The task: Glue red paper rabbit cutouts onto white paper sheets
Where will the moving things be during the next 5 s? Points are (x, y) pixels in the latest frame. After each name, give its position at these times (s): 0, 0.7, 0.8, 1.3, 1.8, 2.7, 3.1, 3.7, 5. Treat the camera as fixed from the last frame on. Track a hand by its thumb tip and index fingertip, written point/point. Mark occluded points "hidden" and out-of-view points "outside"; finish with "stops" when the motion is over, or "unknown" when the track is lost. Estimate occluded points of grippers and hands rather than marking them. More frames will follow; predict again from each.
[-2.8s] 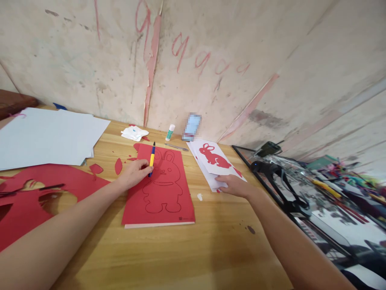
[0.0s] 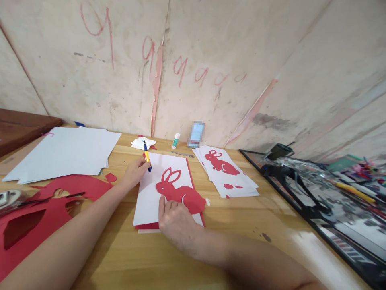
yellow and blue pen: (147, 155) (157, 160) (154, 158) (136, 163) (136, 169) (134, 171) stops
red paper rabbit cutout: (182, 196) (179, 196) (179, 196) (177, 196) (181, 198) (175, 161) (172, 175) (172, 181) (165, 182)
left hand: (150, 163)/(149, 168) (159, 167)/(157, 172) (155, 166)/(153, 172) (136, 172)/(133, 176) (130, 178)/(126, 179) (165, 161)/(164, 159) (164, 172)/(163, 172) (171, 194)/(169, 184) (177, 204)/(175, 190)
right hand: (170, 215)/(158, 202) (175, 171)/(174, 173) (177, 170)/(176, 173) (180, 192)/(181, 185) (184, 190)/(183, 188) (194, 152)/(191, 156) (179, 174)/(182, 171) (182, 181)/(182, 173) (175, 137)/(176, 135)

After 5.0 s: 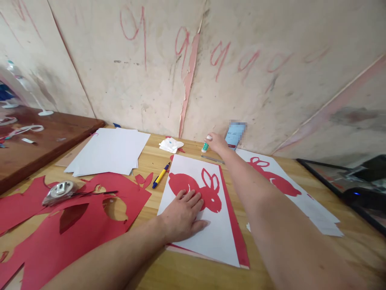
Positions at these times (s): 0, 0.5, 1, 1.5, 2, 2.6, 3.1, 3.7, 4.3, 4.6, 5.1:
green and white glue stick: (206, 147) (201, 187) (194, 192) (193, 189) (208, 204) (227, 176) (207, 193) (205, 194) (209, 189) (213, 184) (221, 179)
white glue stick cap: (209, 138) (215, 177) (253, 171) (239, 190) stops
left hand: (208, 223)/(206, 203) (201, 200)/(195, 178) (201, 198)/(198, 193) (201, 195)/(195, 188) (217, 214)/(212, 201) (201, 222)/(203, 217) (199, 227)/(201, 212) (200, 227)/(203, 216) stops
right hand: (206, 139)/(207, 137) (207, 177)/(210, 179) (246, 170)/(243, 170) (233, 189)/(233, 180) (220, 210)/(209, 206) (221, 171)/(231, 176) (201, 193)/(209, 195) (198, 199)/(204, 200) (203, 193)/(209, 195) (207, 188)/(214, 190) (227, 168)/(218, 176)

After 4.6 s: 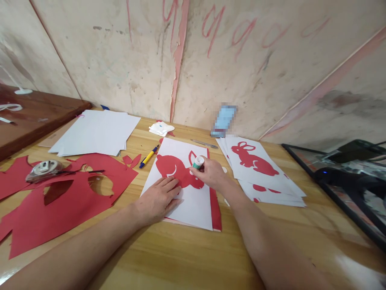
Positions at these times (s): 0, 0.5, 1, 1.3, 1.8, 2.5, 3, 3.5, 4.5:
green and white glue stick: (197, 164) (204, 157) (198, 159) (174, 176) (164, 174) (165, 174) (184, 164) (193, 170) (198, 172)
left hand: (181, 199)/(185, 194) (180, 199)/(183, 193) (179, 193)/(178, 182) (170, 183)/(170, 176) (165, 176)/(162, 172) (165, 177)/(161, 173) (174, 186)/(174, 168) (184, 205)/(188, 184) (183, 206)/(186, 188)
right hand: (192, 167)/(198, 169) (209, 147)/(201, 155) (207, 148)/(193, 158) (189, 166)/(175, 173) (178, 172)/(177, 187) (179, 168)/(173, 188) (194, 159)/(190, 163) (190, 169)/(197, 173) (197, 176)/(202, 175)

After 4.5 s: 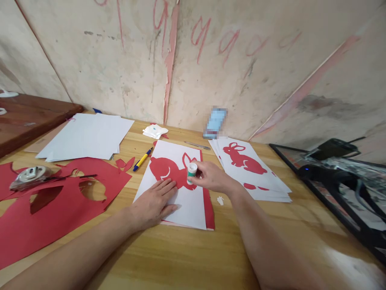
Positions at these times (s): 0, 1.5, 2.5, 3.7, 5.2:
green and white glue stick: (191, 173) (187, 169) (194, 166) (180, 170) (172, 186)
left hand: (177, 207)/(180, 189) (177, 206)/(180, 190) (177, 207)/(179, 189) (157, 186)/(169, 178) (160, 189)/(173, 177)
right hand: (190, 177)/(194, 176) (186, 173)/(190, 173) (193, 171)/(195, 170) (177, 176)/(181, 176) (170, 191)/(174, 189)

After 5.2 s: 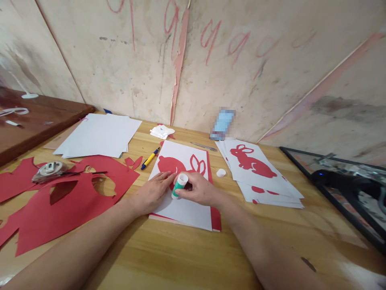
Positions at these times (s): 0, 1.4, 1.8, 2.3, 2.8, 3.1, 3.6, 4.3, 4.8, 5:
green and white glue stick: (180, 185) (186, 159) (183, 161) (182, 158) (175, 159) (172, 162) (173, 160) (172, 164) (170, 161) (172, 159)
left hand: (167, 188)/(180, 177) (179, 201)/(181, 198) (179, 201)/(181, 196) (178, 200)/(181, 195) (179, 203)/(180, 197) (178, 203)/(180, 196) (171, 189)/(177, 183) (156, 181)/(167, 170) (158, 185)/(166, 184) (160, 185)/(166, 184)
right hand: (178, 190)/(182, 189) (183, 163)/(187, 163) (182, 165)/(185, 165) (180, 161)/(183, 161) (173, 161)/(175, 161) (170, 165)/(174, 165) (170, 162)/(172, 163) (169, 167)/(173, 168) (168, 162)/(171, 163) (168, 162)/(173, 162)

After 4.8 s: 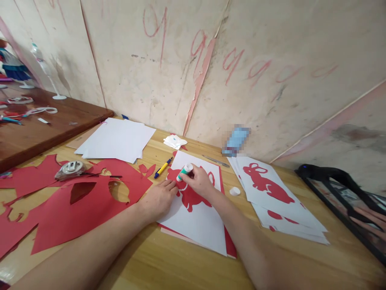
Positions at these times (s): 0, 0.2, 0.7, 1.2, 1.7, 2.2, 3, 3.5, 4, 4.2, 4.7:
green and white glue stick: (185, 172) (186, 171) (190, 168) (175, 167) (186, 163) (187, 162) (178, 164) (174, 172) (177, 178) (178, 182) (184, 187)
left hand: (170, 196)/(177, 196) (172, 196)/(177, 196) (173, 198)/(177, 198) (174, 199)/(177, 198) (174, 198)/(180, 197) (174, 198)/(180, 196) (173, 197)/(183, 194) (162, 182)/(172, 162) (161, 186)/(177, 170) (161, 186)/(176, 169) (160, 188)/(177, 172)
right hand: (182, 173)/(186, 174) (182, 173)/(187, 174) (186, 170)/(189, 170) (172, 169)/(176, 170) (182, 166)/(187, 167) (183, 164)/(187, 165) (175, 165)/(179, 166) (172, 178)/(176, 178) (176, 182)/(177, 183) (179, 187)/(182, 185) (184, 192)/(187, 191)

